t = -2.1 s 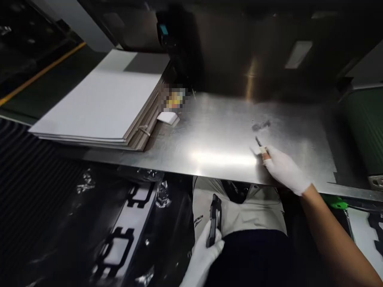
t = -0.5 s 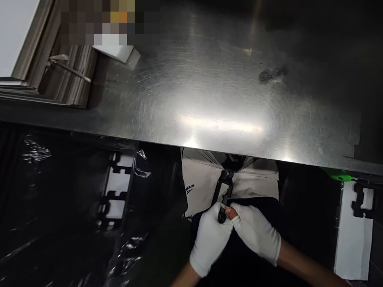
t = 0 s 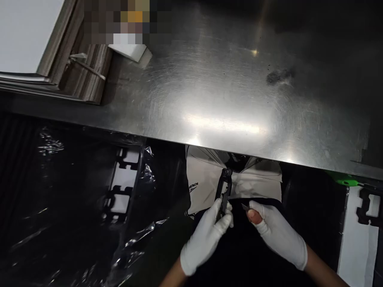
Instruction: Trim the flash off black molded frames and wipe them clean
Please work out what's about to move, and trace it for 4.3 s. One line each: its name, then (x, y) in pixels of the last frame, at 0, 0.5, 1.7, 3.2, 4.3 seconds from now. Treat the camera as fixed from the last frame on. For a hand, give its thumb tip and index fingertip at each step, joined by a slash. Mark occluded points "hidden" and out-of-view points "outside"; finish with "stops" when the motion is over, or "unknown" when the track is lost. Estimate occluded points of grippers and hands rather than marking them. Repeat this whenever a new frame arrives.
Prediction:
trimming knife: (247, 209) (237, 215) (253, 208) (285, 172) (243, 134)
black molded frame: (224, 192) (217, 197) (220, 203) (175, 144) (248, 112)
left hand: (232, 214)/(233, 210) (230, 215)/(226, 217) (210, 200)/(226, 220) (175, 127)/(186, 159) (255, 104)/(250, 132)
right hand: (247, 207)/(254, 225) (237, 216)/(243, 228) (251, 211)/(253, 224) (276, 173)/(274, 184) (253, 138)/(250, 138)

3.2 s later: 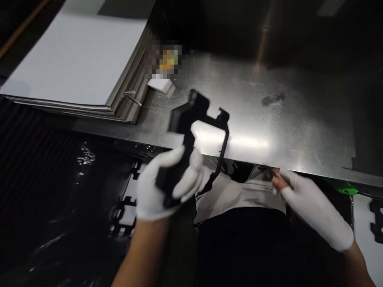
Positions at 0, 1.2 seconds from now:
trimming knife: (280, 176) (243, 144)
black molded frame: (194, 147) (243, 127)
left hand: (195, 137)/(201, 158) (248, 121)/(246, 141)
right hand: (272, 176)/(272, 188) (251, 147)/(250, 148)

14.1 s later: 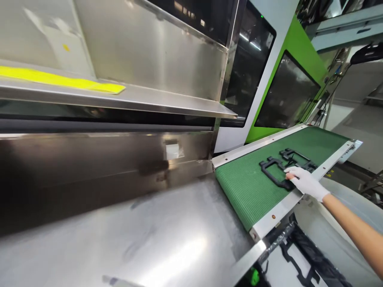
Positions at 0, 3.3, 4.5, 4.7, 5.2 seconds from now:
trimming knife: (124, 282) (151, 284) outside outside outside
black molded frame: (278, 173) outside outside outside outside
right hand: (291, 172)/(288, 173) outside unknown

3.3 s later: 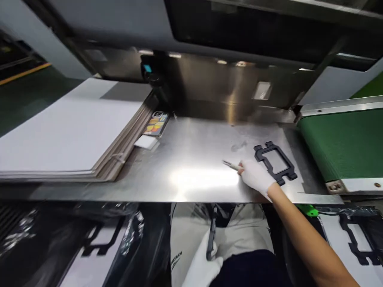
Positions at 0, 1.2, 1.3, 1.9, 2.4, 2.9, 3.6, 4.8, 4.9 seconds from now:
trimming knife: (233, 167) (228, 258) (228, 257) (240, 241) (233, 234) (226, 276) (228, 278) (265, 204) (252, 183)
black molded frame: (212, 233) (222, 239) (222, 239) (226, 238) (203, 241) (201, 262) (204, 267) (177, 236) (191, 197)
left hand: (226, 257)/(219, 246) (230, 260)/(230, 259) (231, 260)/(230, 260) (221, 269)/(228, 260) (201, 254)/(202, 267) (221, 279)/(218, 279) (223, 279)/(218, 286) (176, 212)/(182, 248) (189, 189)/(195, 216)
right hand: (242, 170)/(240, 170) (226, 252)/(222, 269) (227, 251)/(225, 272) (235, 237)/(233, 234) (222, 238)/(221, 238) (227, 267)/(234, 284) (229, 276)/outside (260, 207)/(257, 211) (249, 190)/(246, 189)

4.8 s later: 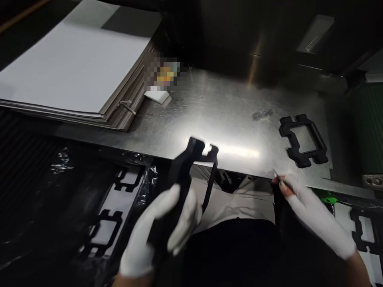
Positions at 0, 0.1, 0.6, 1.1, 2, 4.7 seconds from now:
trimming knife: (282, 181) (272, 157) (234, 155) (233, 154) (264, 143) hidden
black molded frame: (186, 195) (204, 157) (226, 144) (227, 145) (205, 170) (91, 254)
left hand: (185, 171)/(191, 208) (201, 149)/(207, 179) (230, 133)/(230, 158) (228, 135)/(229, 159) (178, 160)/(183, 190) (97, 234)/(106, 229)
right hand: (277, 184)/(270, 186) (267, 164)/(262, 162) (239, 159)/(235, 156) (242, 160)/(237, 159) (245, 153)/(214, 155) (113, 114)/(96, 111)

